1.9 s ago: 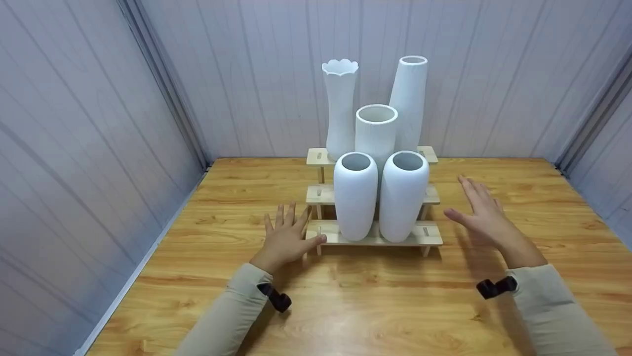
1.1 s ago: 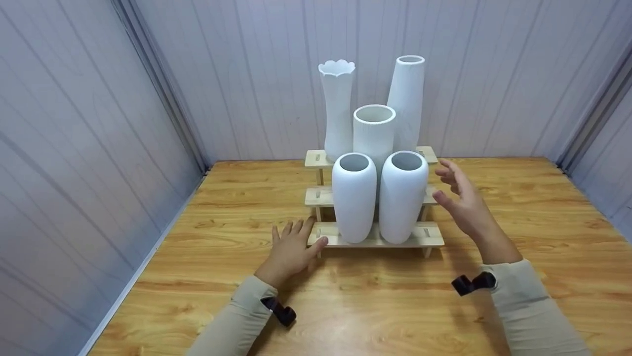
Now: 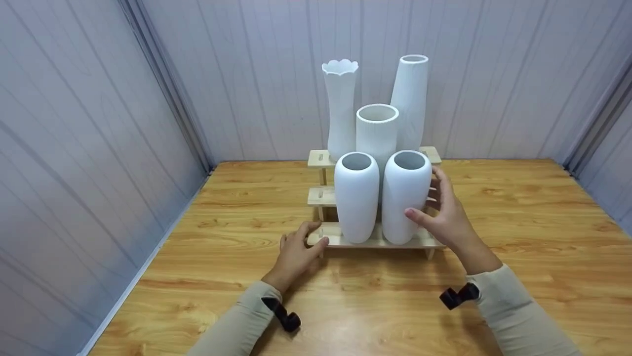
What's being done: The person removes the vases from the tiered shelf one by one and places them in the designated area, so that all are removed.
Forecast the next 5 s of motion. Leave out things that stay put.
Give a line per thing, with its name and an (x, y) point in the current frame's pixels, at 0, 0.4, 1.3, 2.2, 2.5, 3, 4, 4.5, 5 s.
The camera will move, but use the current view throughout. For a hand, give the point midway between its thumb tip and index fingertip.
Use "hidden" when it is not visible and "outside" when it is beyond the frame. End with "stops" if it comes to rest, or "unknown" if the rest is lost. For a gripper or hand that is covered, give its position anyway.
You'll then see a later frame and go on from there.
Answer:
smooth white oval vase: (406, 197) (405, 197) (421, 194) (456, 185) (465, 183) (473, 182) (474, 190) (467, 192) (469, 193)
right hand: (412, 186) (405, 192) (422, 185) (457, 172) (467, 171) (476, 170) (477, 181) (470, 183) (472, 186)

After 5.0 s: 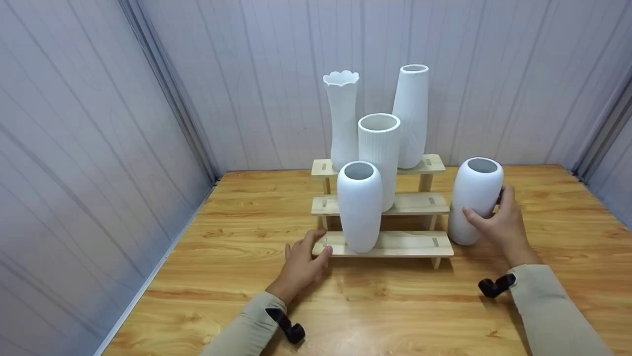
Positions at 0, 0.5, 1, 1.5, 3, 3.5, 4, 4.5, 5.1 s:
smooth white oval vase: (474, 201) (476, 201) (471, 194) (469, 189) stops
right hand: (477, 194) (476, 198) (469, 200) (466, 197) (470, 195) (470, 193) (473, 195) (475, 199) (460, 205)

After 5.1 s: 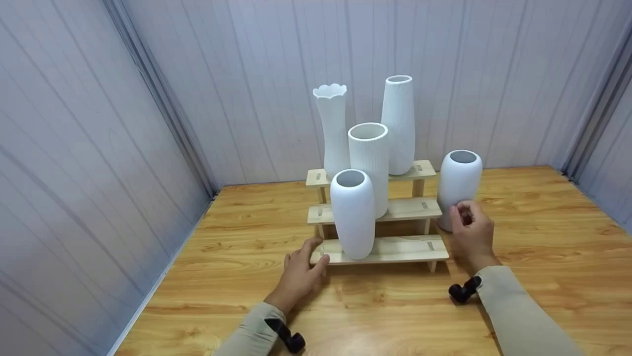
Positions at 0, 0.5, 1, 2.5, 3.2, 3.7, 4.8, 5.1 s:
right hand: (452, 209) (442, 213) (441, 213) (425, 189) (382, 195) (370, 203) (357, 216) (360, 215)

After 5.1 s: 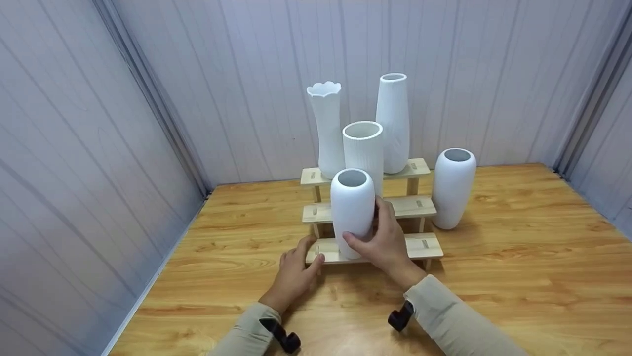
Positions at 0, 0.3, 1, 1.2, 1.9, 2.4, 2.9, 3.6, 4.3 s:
smooth white oval vase: (353, 213) (354, 215) (383, 215) (396, 214) (432, 214) (454, 213) (462, 212) (474, 209) (481, 211)
right hand: (354, 214) (356, 215) (382, 216) (396, 215) (433, 214) (454, 212) (463, 211) (475, 208) (481, 209)

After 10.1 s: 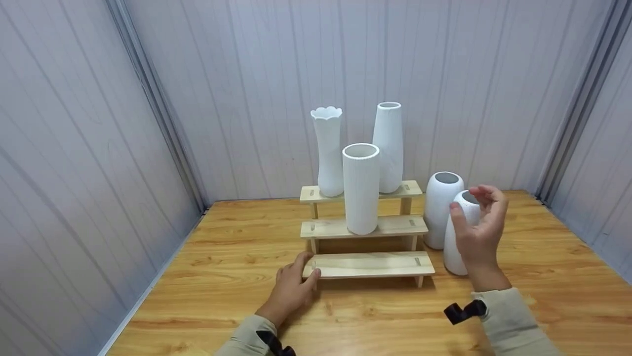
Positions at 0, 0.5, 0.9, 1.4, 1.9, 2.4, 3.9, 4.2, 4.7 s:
ribbed white cylindrical vase: (361, 189) (361, 189) (361, 189) (361, 189) (361, 189) (361, 188) (382, 192) (395, 188) (416, 182)
right hand: (464, 194) (427, 203) (402, 200) (388, 199) (369, 198) (360, 199) (378, 203) (389, 202) (409, 196)

